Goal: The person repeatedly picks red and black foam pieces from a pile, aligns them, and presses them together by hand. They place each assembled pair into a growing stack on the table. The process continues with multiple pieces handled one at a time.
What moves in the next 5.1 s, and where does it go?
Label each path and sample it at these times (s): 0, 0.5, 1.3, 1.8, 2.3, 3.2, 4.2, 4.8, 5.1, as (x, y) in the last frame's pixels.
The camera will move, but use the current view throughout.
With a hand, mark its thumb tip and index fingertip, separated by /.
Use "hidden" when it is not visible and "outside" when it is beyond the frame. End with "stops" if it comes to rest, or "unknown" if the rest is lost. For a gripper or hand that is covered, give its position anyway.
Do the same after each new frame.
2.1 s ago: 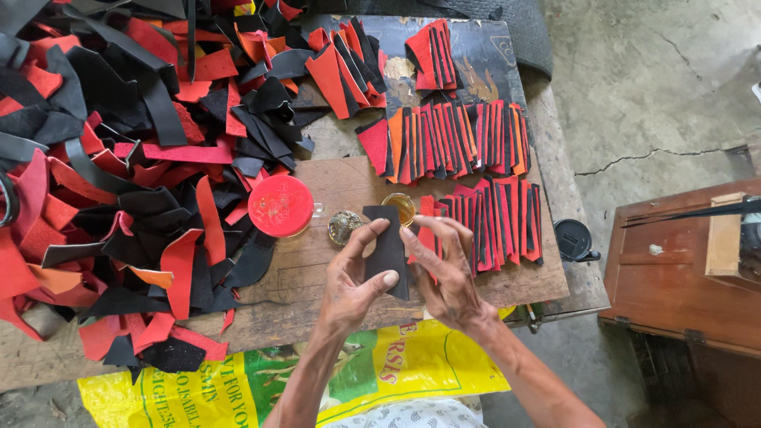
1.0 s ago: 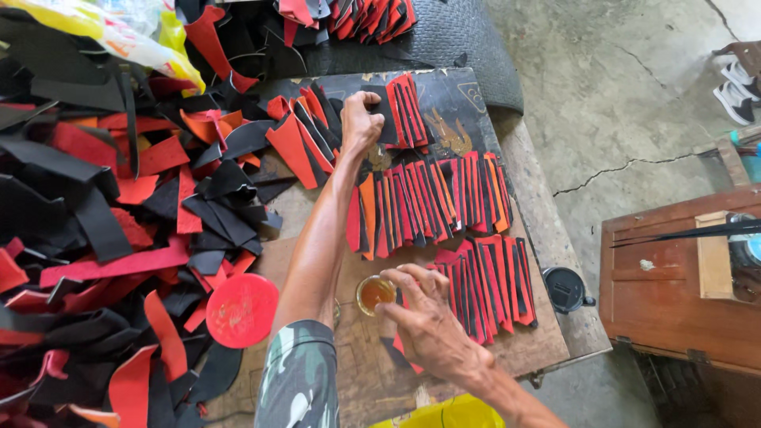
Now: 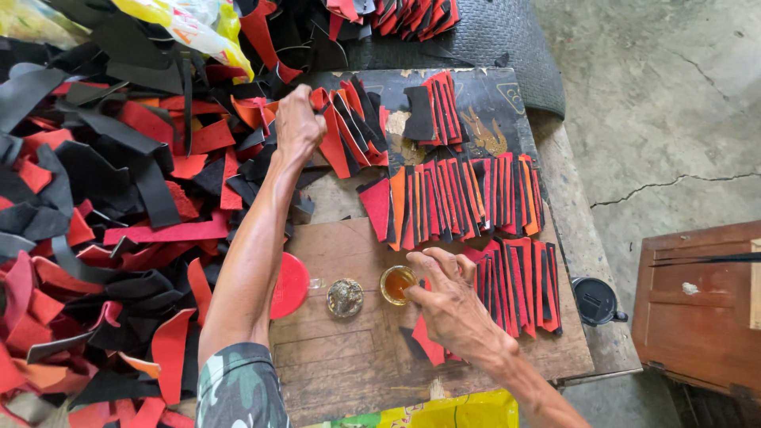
red foam piece: (332, 145) (328, 146) (414, 329) (410, 366) (409, 362) (386, 342) (376, 331) (404, 359) (401, 352)
left hand: (315, 114)/(310, 101) (315, 132)/(307, 95) (391, 325)/(402, 318) (406, 372)/(404, 317) (408, 371)/(405, 310) (395, 357)/(374, 285) (383, 361)/(368, 281) (401, 397)/(407, 307) (402, 387)/(402, 303)
right hand: (423, 304)/(413, 296) (436, 314)/(412, 295) (425, 359)/(455, 333) (435, 332)/(436, 291) (435, 330)/(428, 297) (418, 380)/(408, 339) (436, 385)/(413, 362) (433, 342)/(424, 288) (431, 350)/(423, 294)

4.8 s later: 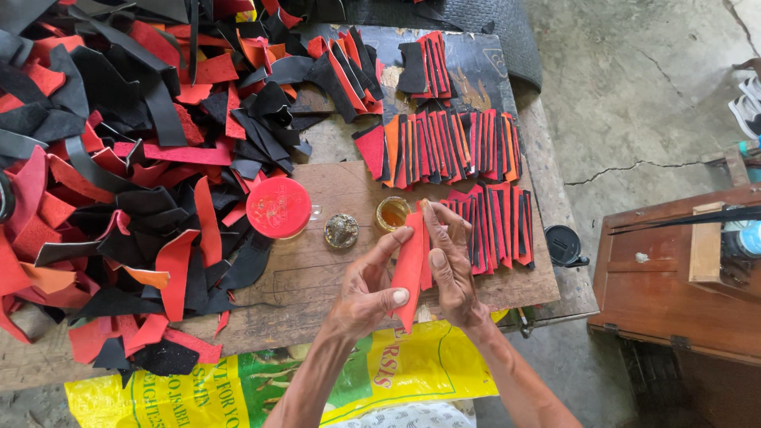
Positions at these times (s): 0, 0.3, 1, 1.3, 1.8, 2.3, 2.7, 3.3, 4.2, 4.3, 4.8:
red foam piece: (409, 267) (405, 262) (394, 222) (393, 184) (411, 53) (418, 56) (409, 63) stops
black foam piece: (331, 86) (331, 86) (331, 86) (331, 86) (331, 86) (331, 86) (331, 86) (328, 75) (313, 67) (312, 58) (346, 195)
left hand: (405, 298)/(410, 231) (407, 291)/(406, 226) (402, 249)/(380, 185) (394, 218)/(379, 160) (400, 68)/(399, 47) (404, 73)/(406, 56) (371, 48)/(370, 39) (346, 89)/(323, 94) (319, 77)/(304, 69) (317, 72)/(294, 56) (348, 197)/(346, 161)
right hand: (435, 254)/(428, 209) (434, 260)/(427, 215) (430, 289)/(420, 249) (430, 272)/(423, 234) (468, 242)/(469, 211) (469, 237)/(469, 209) (432, 244)/(420, 224) (416, 230)/(402, 223) (421, 229)/(402, 223) (421, 230)/(403, 225) (425, 223)/(409, 223)

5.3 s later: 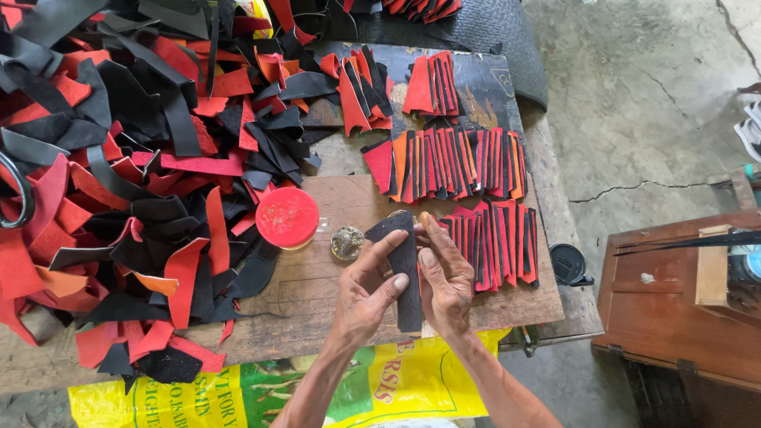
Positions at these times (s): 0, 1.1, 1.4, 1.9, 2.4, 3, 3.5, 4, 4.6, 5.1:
black foam piece: (402, 264) (403, 255) (398, 249) (389, 235) (386, 234) (379, 230) (398, 282) (356, 253) (412, 81) (419, 81)
left hand: (408, 281)/(402, 236) (410, 269)/(402, 225) (406, 260)/(395, 215) (401, 257)/(390, 218) (403, 257)/(386, 210) (391, 252)/(375, 210) (393, 300)/(401, 266) (362, 269)/(358, 246) (409, 83)/(409, 66) (414, 89)/(417, 76)
right hand: (425, 255)/(428, 220) (429, 266)/(422, 242) (427, 272)/(419, 250) (442, 274)/(432, 247) (430, 281)/(421, 256) (425, 295)/(419, 271) (425, 249)/(414, 219) (426, 243)/(408, 236) (426, 250)/(414, 240) (427, 250)/(417, 241)

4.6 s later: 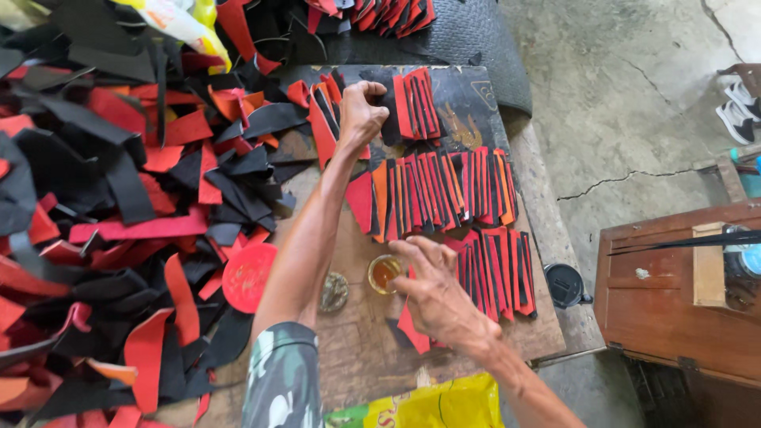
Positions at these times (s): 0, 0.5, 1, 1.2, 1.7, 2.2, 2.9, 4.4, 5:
orange-red notched foam piece: (321, 133) (321, 133) (321, 133) (321, 133) (319, 121) (326, 153) (350, 341) stops
left hand: (381, 107)/(380, 88) (389, 108)/(390, 94) (376, 95)/(380, 83) (328, 109)/(310, 98) (324, 125)/(300, 113) (304, 141)/(319, 120) (358, 334)/(316, 280) (374, 337)/(353, 282) (369, 338)/(349, 278)
right hand: (410, 295)/(395, 286) (410, 295)/(399, 287) (408, 293)/(400, 284) (408, 290)/(401, 280) (409, 291)/(401, 284) (403, 292)/(397, 283) (390, 294)/(395, 278) (389, 364)/(381, 330) (396, 368)/(384, 330)

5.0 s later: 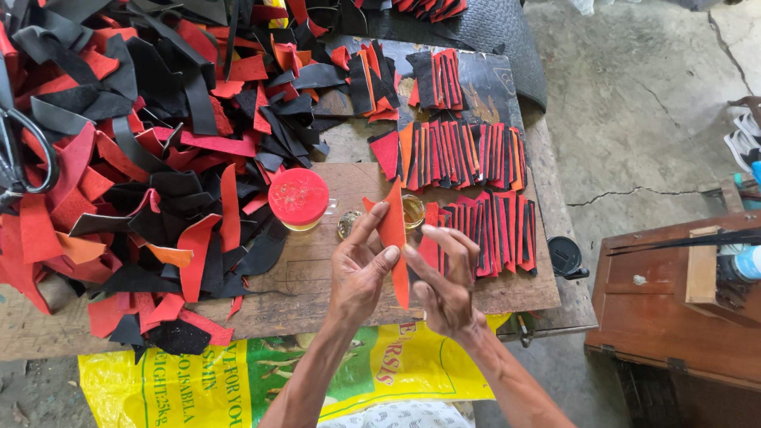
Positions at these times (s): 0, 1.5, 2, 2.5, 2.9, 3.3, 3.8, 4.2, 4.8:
orange-red notched foam piece: (394, 235) (398, 220) (396, 211) (395, 209) (391, 208) (392, 208) (381, 200) stops
left hand: (399, 251)/(385, 204) (400, 239)/(384, 198) (407, 257)/(398, 212) (406, 253)/(396, 206) (410, 255)/(395, 203) (408, 256)/(392, 200) (398, 248)/(378, 197) stops
right hand: (423, 275)/(414, 243) (427, 287)/(419, 250) (413, 279)/(418, 241) (413, 281)/(420, 241) (411, 281)/(417, 244) (412, 278)/(419, 251) (438, 281)/(432, 258) (424, 290)/(415, 252) (436, 288)/(417, 249)

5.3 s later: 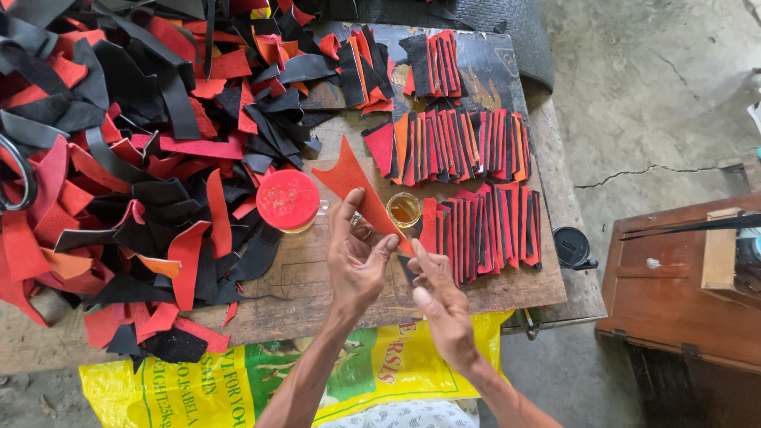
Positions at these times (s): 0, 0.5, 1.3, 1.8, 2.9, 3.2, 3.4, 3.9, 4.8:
orange-red notched foam piece: (358, 191) (401, 158) (434, 16) (433, 93) (414, 60) stops
black foam piece: (351, 75) (351, 75) (351, 75) (351, 75) (351, 75) (351, 75) (350, 72) (348, 64) (347, 60)
left hand: (396, 240)/(360, 192) (407, 213)/(399, 168) (400, 49)/(407, 22) (446, 69)/(435, 67) (411, 87)/(408, 63) (408, 71)/(411, 71) (384, 41)/(387, 37) (363, 93)/(340, 79) (345, 83)/(348, 71)
right hand: (418, 294)/(417, 246) (459, 282)/(442, 238) (471, 258)/(475, 227) (469, 259)/(473, 230) (465, 256)/(466, 229) (464, 256)/(464, 231) (464, 257)/(462, 232) (436, 235)/(412, 217) (434, 229)/(416, 225)

